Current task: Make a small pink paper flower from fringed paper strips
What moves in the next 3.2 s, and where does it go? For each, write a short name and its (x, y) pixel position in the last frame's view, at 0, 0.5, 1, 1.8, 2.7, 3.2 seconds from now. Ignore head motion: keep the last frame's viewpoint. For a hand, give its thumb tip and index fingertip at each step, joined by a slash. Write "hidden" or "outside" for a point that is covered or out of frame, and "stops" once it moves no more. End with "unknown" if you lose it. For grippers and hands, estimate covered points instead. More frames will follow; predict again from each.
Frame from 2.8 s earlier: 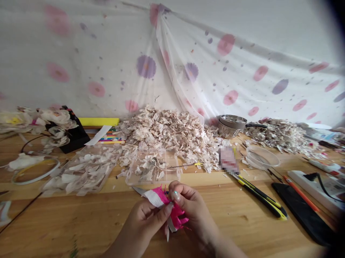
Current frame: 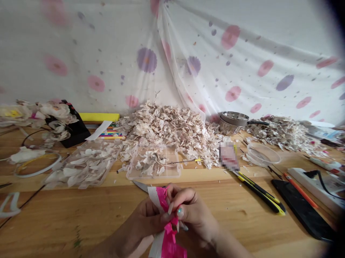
pink and white fringed paper strip: (165, 224) (167, 225) (165, 228) (166, 206) (164, 203) (177, 208)
left hand: (172, 215)/(181, 214) (176, 221)/(176, 218) (170, 227)/(171, 224) (176, 207)/(170, 218) (167, 199)/(173, 194) (159, 201)/(174, 197)
right hand: (176, 216)/(172, 209) (180, 224)/(179, 215) (180, 231)/(180, 220) (175, 194)/(172, 196) (169, 198)/(166, 203) (172, 181)/(175, 197)

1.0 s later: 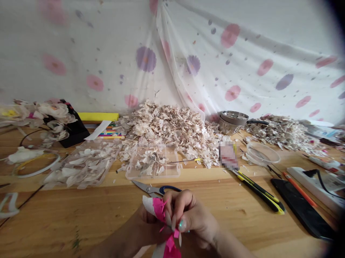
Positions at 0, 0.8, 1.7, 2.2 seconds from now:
pink and white fringed paper strip: (164, 228) (166, 206) (164, 203) (177, 208)
left hand: (169, 227)/(171, 224) (176, 207)/(169, 217) (166, 199)/(172, 194) (159, 201)/(174, 197)
right hand: (180, 231)/(179, 220) (174, 193)/(172, 196) (169, 198)/(165, 203) (171, 181)/(175, 196)

